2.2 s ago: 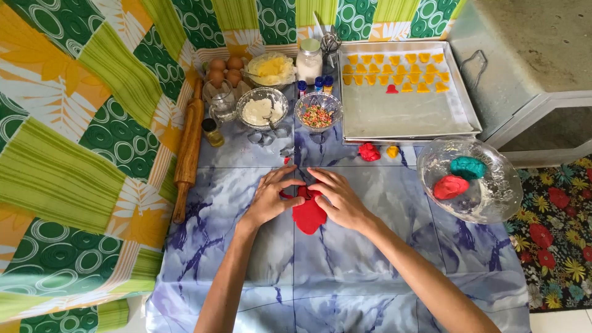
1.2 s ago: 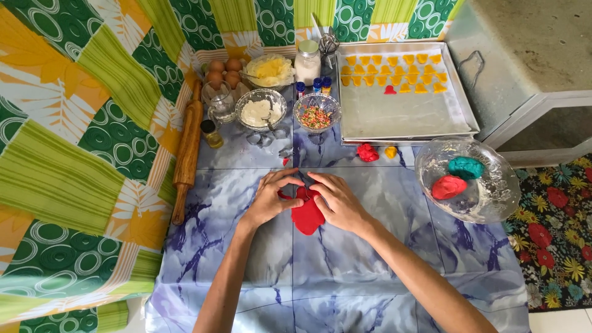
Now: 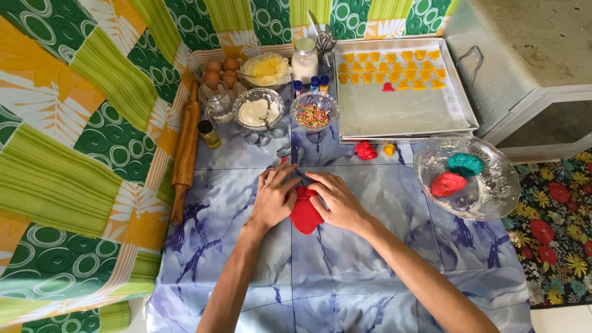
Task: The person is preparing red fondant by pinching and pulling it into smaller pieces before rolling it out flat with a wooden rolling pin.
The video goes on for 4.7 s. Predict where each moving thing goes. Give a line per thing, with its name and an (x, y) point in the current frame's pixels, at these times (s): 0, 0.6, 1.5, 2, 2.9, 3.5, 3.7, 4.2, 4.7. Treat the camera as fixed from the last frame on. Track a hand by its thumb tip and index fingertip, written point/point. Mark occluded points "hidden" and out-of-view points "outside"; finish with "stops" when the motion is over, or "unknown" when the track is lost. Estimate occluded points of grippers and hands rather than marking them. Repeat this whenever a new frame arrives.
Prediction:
red bell-shaped fondant cutout: (302, 193) (302, 193) (299, 194) (305, 193) (370, 90) (376, 79) (374, 83) stops
left hand: (292, 190)/(300, 181) (298, 196)/(300, 185) (296, 190)/(298, 178) (290, 175)/(300, 169) (276, 167)/(276, 157) (272, 163)/(270, 150) (271, 164)/(270, 152) stops
right hand: (311, 197)/(308, 189) (310, 199)/(308, 190) (311, 193)/(310, 191) (308, 196)/(306, 185) (367, 92)/(372, 85) (376, 80)/(381, 74) (374, 82)/(379, 76) (376, 88)/(377, 78) (375, 94)/(373, 84)

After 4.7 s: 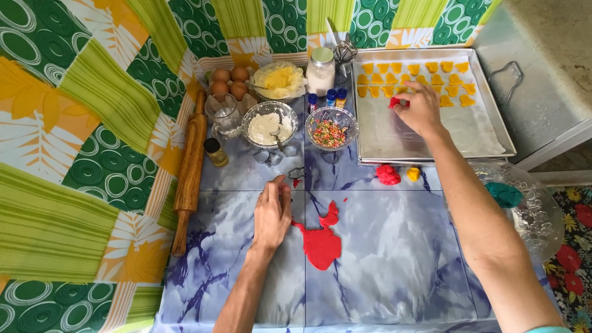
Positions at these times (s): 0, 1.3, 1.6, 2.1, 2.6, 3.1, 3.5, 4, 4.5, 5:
metal bell-shaped cookie cutter: (285, 198) (285, 198) (285, 198) (285, 198) (294, 203) (313, 240) stops
left hand: (285, 191)/(285, 178) (283, 189)/(283, 177) (270, 189)/(272, 177) (286, 206)/(287, 187) (296, 208)/(294, 189) (315, 249)/(318, 224) (315, 248)/(317, 223) (306, 238)/(305, 211) (310, 243)/(307, 211) (314, 246)/(311, 212)
right hand: (396, 108)/(394, 97) (416, 110)/(413, 83) (392, 151)/(382, 133) (365, 200)/(356, 193) (365, 199)/(356, 194) (366, 198)/(356, 195) (366, 199)/(356, 195) (366, 199)/(356, 195) (335, 245)/(323, 237) (334, 260)/(317, 250)

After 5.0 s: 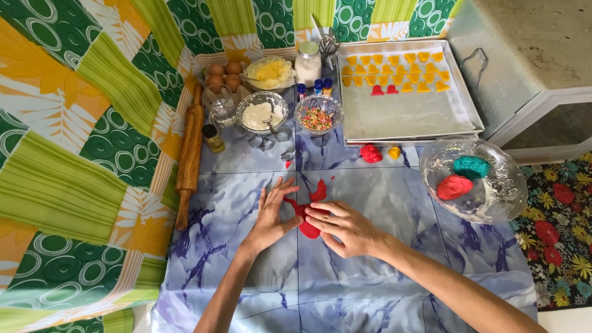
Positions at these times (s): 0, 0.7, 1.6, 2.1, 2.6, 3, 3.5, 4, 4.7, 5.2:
left hand: (304, 220)/(301, 189) (304, 222)/(302, 188) (298, 208)/(293, 181) (297, 210)/(292, 180) (295, 208)/(291, 180) (298, 215)/(292, 182) (299, 216)/(293, 182) (306, 224)/(298, 184) (295, 207)/(302, 203) (294, 211)/(306, 201)
right hand: (322, 230)/(306, 220) (319, 235)/(307, 222) (316, 221)/(299, 203) (312, 221)/(300, 205) (315, 220)/(298, 202) (322, 227)/(309, 217) stops

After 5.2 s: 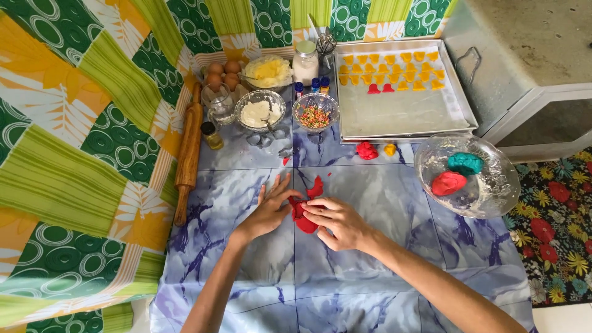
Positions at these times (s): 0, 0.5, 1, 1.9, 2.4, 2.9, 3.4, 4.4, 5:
left hand: (292, 207)/(304, 197) (287, 200)/(295, 203) (289, 200)/(296, 204) (288, 215)/(293, 217) (303, 223)/(300, 199) (301, 218)/(298, 203) stops
right hand: (319, 224)/(306, 216) (319, 225)/(304, 216) (318, 224)/(305, 216) (319, 224)/(305, 216) (316, 211)/(301, 194) (314, 208)/(304, 204) (315, 210)/(305, 201) (313, 211)/(303, 199) (307, 215)/(301, 191)

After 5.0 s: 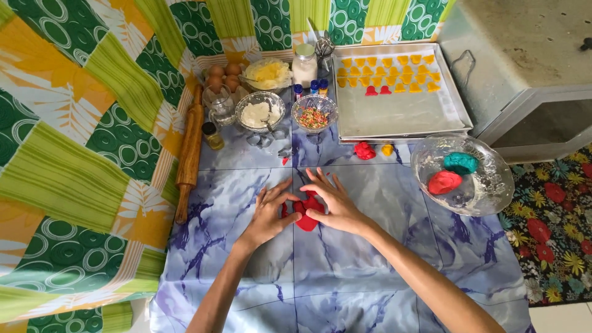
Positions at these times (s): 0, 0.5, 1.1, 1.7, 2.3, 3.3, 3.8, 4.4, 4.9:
metal bell-shaped cookie cutter: (301, 207) (302, 208) (301, 208) (302, 209) (297, 213) (263, 181) stops
left hand: (302, 216)/(299, 201) (303, 218)/(299, 197) (305, 221)/(301, 200) (305, 222)/(302, 201) (308, 223)/(303, 202) (301, 205)/(296, 199) (294, 206)/(299, 202) (298, 211)/(302, 207) (299, 214)/(304, 196)
right hand: (307, 214)/(300, 190) (309, 209)/(302, 187) (308, 208)/(304, 186) (308, 206)/(306, 186) (307, 206)/(307, 187) (309, 208)/(305, 202) stops

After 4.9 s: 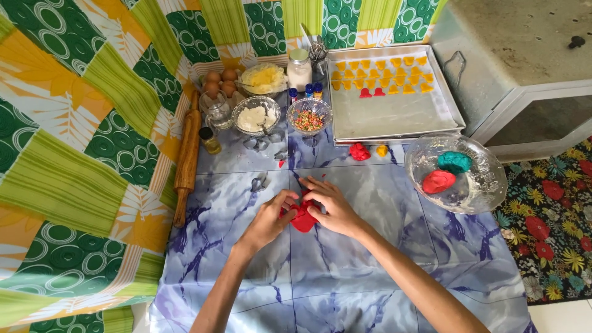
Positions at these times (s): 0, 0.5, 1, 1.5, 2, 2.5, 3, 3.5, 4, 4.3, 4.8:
red bell-shaped fondant cutout: (298, 210) (296, 204) (308, 193) (344, 125) (354, 85) (353, 88) (354, 93) stops
left hand: (295, 216)/(300, 198) (289, 205)/(294, 189) (296, 183)/(297, 171) (270, 171)/(264, 156) (275, 167)/(270, 151) (275, 167)/(270, 151) (276, 171)/(270, 155) stops
right hand: (306, 209)/(303, 202) (306, 203)/(302, 195) (310, 198)/(308, 193) (339, 125)/(340, 120) (352, 85)/(352, 78) (351, 87)/(351, 81) (352, 91)/(351, 85) (356, 90)/(353, 87) (351, 93)/(352, 89) (351, 95)/(352, 89) (357, 90)/(352, 90)

